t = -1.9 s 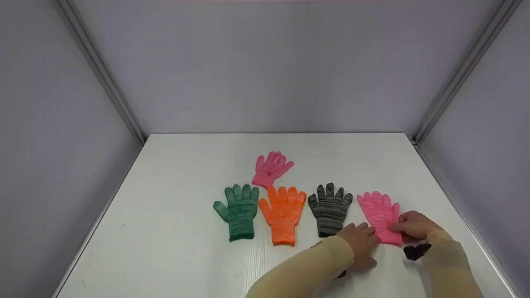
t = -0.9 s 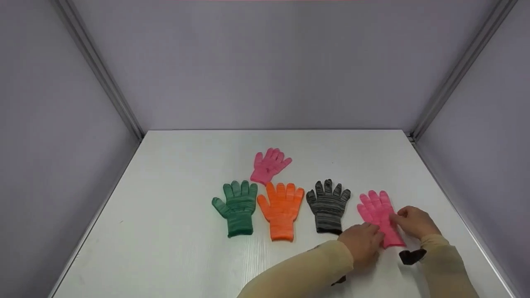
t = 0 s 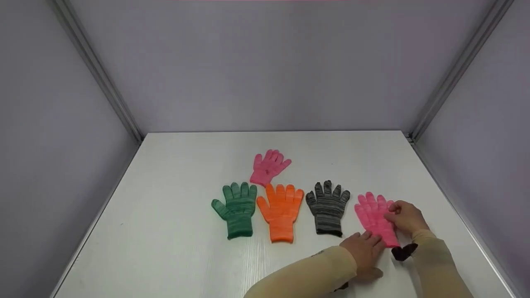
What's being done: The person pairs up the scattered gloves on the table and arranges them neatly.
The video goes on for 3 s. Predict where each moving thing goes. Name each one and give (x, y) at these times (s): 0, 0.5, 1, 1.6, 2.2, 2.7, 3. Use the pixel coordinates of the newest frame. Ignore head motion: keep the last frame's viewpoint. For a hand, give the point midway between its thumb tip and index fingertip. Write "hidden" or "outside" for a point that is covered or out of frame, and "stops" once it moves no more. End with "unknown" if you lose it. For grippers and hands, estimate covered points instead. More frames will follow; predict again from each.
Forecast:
right hand: (387, 215) (384, 219) (383, 223) (383, 223) (382, 222) (357, 197) (339, 189)

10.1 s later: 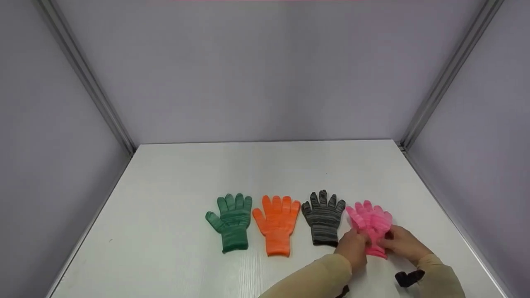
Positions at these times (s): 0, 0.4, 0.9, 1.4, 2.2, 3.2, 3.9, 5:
pink knit glove: (372, 223) (373, 226) (378, 230) (374, 227) (375, 227) (374, 227) (377, 224) (381, 231)
right hand: (372, 235) (373, 238) (378, 247) (380, 251) (382, 254) (381, 235) (375, 228) (385, 232)

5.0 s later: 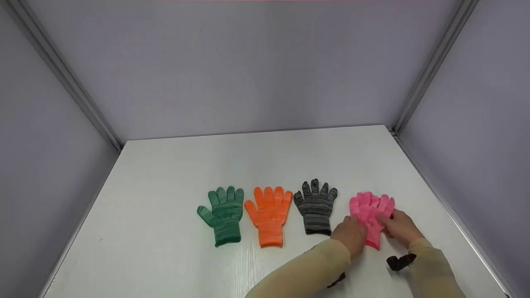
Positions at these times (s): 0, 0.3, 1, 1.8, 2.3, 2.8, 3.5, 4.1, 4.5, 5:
left hand: (362, 232) (362, 232) (369, 237) (374, 247) stops
right hand: (376, 218) (378, 216) (381, 222) (384, 218) (373, 207) (370, 204) (366, 200) (359, 198) (363, 196) (372, 198)

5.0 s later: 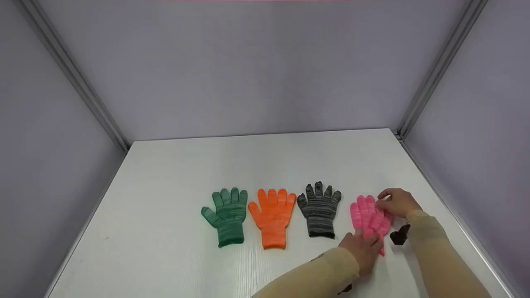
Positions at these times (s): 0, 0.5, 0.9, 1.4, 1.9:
right hand: (376, 202) (371, 212) (372, 211) (368, 228) (366, 223)

